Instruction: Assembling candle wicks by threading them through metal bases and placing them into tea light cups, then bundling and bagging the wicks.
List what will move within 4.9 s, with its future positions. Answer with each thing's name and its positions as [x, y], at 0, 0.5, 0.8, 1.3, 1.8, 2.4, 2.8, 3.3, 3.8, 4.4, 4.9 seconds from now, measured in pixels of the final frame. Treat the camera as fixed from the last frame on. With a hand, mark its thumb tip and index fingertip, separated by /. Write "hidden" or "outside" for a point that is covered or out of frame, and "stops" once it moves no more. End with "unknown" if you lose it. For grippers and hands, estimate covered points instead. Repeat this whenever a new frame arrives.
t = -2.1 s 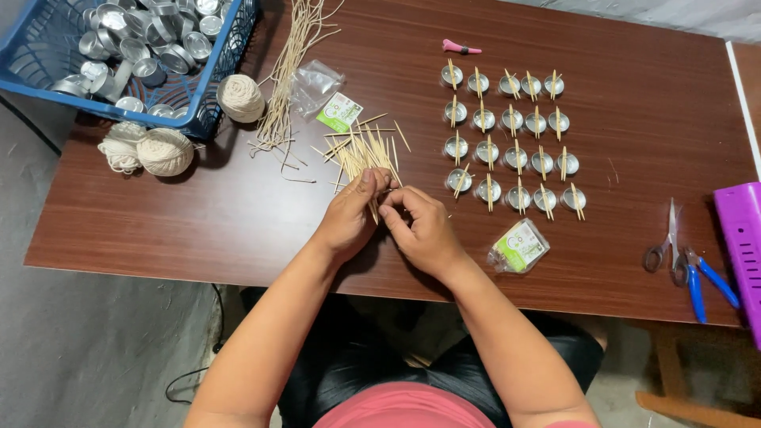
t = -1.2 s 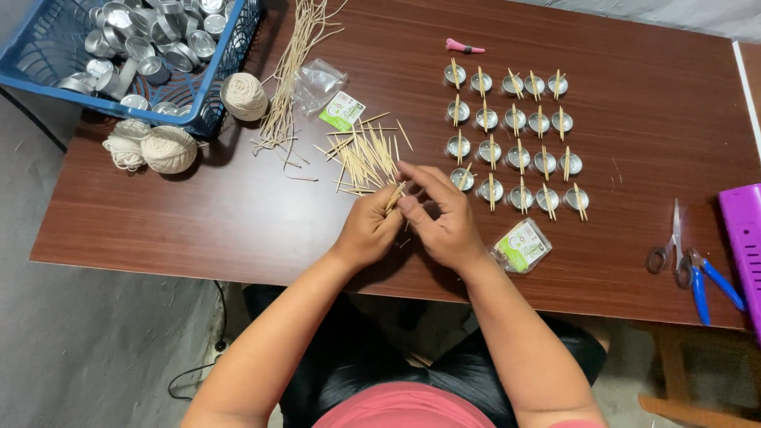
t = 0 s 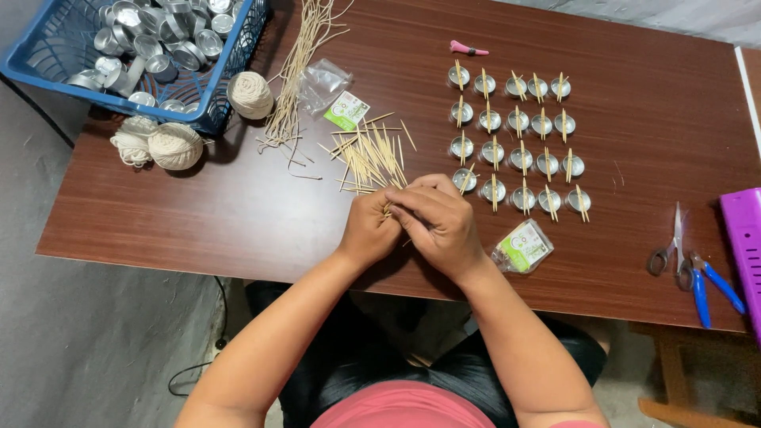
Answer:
clear toothpick packet with green label: [523, 247] [523, 247] [523, 247] [523, 247] [523, 247] [523, 247] [511, 252] [506, 258] [492, 257] [497, 254] [452, 212]
left hand: [405, 203]/[408, 214] [402, 205]/[404, 219] [402, 203]/[403, 209] [404, 201]/[403, 209] [405, 208]/[397, 202] [401, 190]/[388, 198] [398, 190]/[389, 196] [401, 192]/[393, 201] [402, 191]/[394, 201] [461, 272]/[464, 225] [470, 225]/[464, 218]
right hand: [391, 207]/[385, 196] [393, 209]/[387, 202] [387, 211]/[383, 199] [393, 203]/[383, 193] [388, 207]/[379, 199] [510, 259]/[485, 227] [523, 275]/[499, 242] [513, 285]/[495, 247] [483, 272]/[485, 238] [480, 268]/[494, 229] [490, 249]/[479, 201]

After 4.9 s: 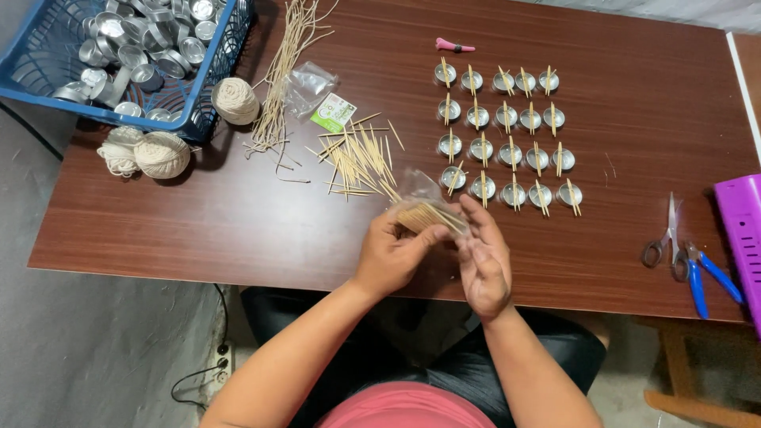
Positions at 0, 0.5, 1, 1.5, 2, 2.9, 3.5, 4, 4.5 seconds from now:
clear toothpick packet with green label: [428, 212] [402, 206] [400, 208] [403, 205] [369, 179] [395, 221] [400, 225] [394, 226] [402, 229]
bunch of wooden toothpicks: hidden hidden hidden hidden [419, 240] [450, 229] [416, 236] [418, 226] [411, 232]
left hand: [454, 223]/[449, 216] [416, 209]/[407, 204] [418, 209]/[412, 208] [417, 207]/[411, 204] [390, 182]/[379, 178] [420, 223]/[416, 209] [406, 225]/[407, 208] stops
right hand: [477, 247]/[466, 199] [405, 250]/[406, 255] [401, 251]/[402, 259] [416, 249]/[402, 256] [429, 249]/[415, 260] [494, 232]/[476, 227] [456, 238]/[454, 255] [457, 231]/[456, 240] [436, 240]/[442, 237]

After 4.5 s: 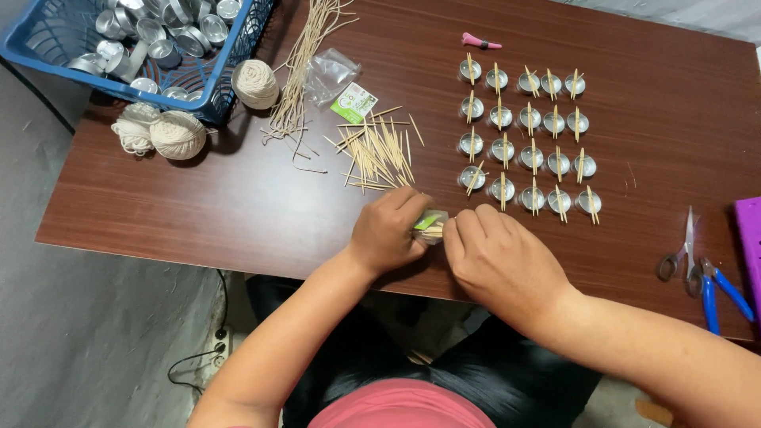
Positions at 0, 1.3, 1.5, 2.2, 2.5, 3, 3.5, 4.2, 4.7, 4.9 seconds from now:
clear toothpick packet with green label: [427, 227] [422, 218] [417, 217] [413, 209] [398, 195] [375, 187] [364, 184] stops
bunch of wooden toothpicks: [434, 231] [419, 217] [415, 216] [411, 208] hidden hidden hidden hidden hidden hidden
left hand: [423, 225]/[428, 208] [436, 234]/[430, 212] [434, 235]/[431, 210] [434, 223]/[431, 201] [424, 201]/[415, 182] [401, 184]/[383, 170] [392, 178]/[373, 170] stops
right hand: [460, 240]/[466, 238] [438, 204]/[430, 200] [430, 208]/[421, 200] [422, 199]/[416, 194] [458, 222]/[447, 218] [459, 225]/[466, 228] [416, 190]/[420, 182] [413, 162]/[419, 168] [410, 161]/[419, 164] [415, 162]/[426, 164]

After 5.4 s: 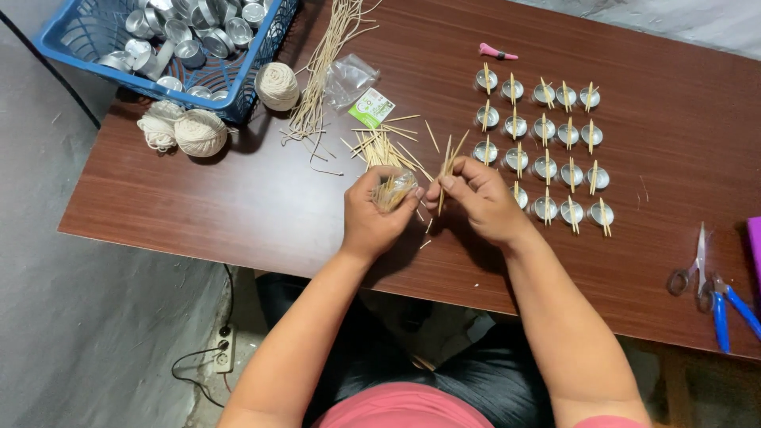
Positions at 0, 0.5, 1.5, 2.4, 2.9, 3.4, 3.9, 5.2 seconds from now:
clear toothpick packet with green label: [394, 191] [410, 204] [401, 193] [406, 192] [410, 194] [391, 187] [422, 200] [417, 197]
small bunch of wooden toothpicks: [448, 166] [451, 194] [444, 201] [440, 201] [443, 204] [456, 193] [455, 188] [433, 194]
left hand: [419, 193]/[403, 178] [441, 212]/[435, 193] [433, 198]/[411, 179] [438, 201]/[414, 182] [437, 201]/[420, 183] [421, 191]/[399, 178] [448, 208]/[429, 187] [440, 206]/[420, 188]
right hand: [443, 176]/[434, 180] [448, 205]/[441, 207] [442, 206]/[433, 207] [435, 211]/[429, 213] [438, 206]/[430, 205] [450, 195]/[441, 200] [451, 188]/[443, 195] [444, 198]/[437, 184]

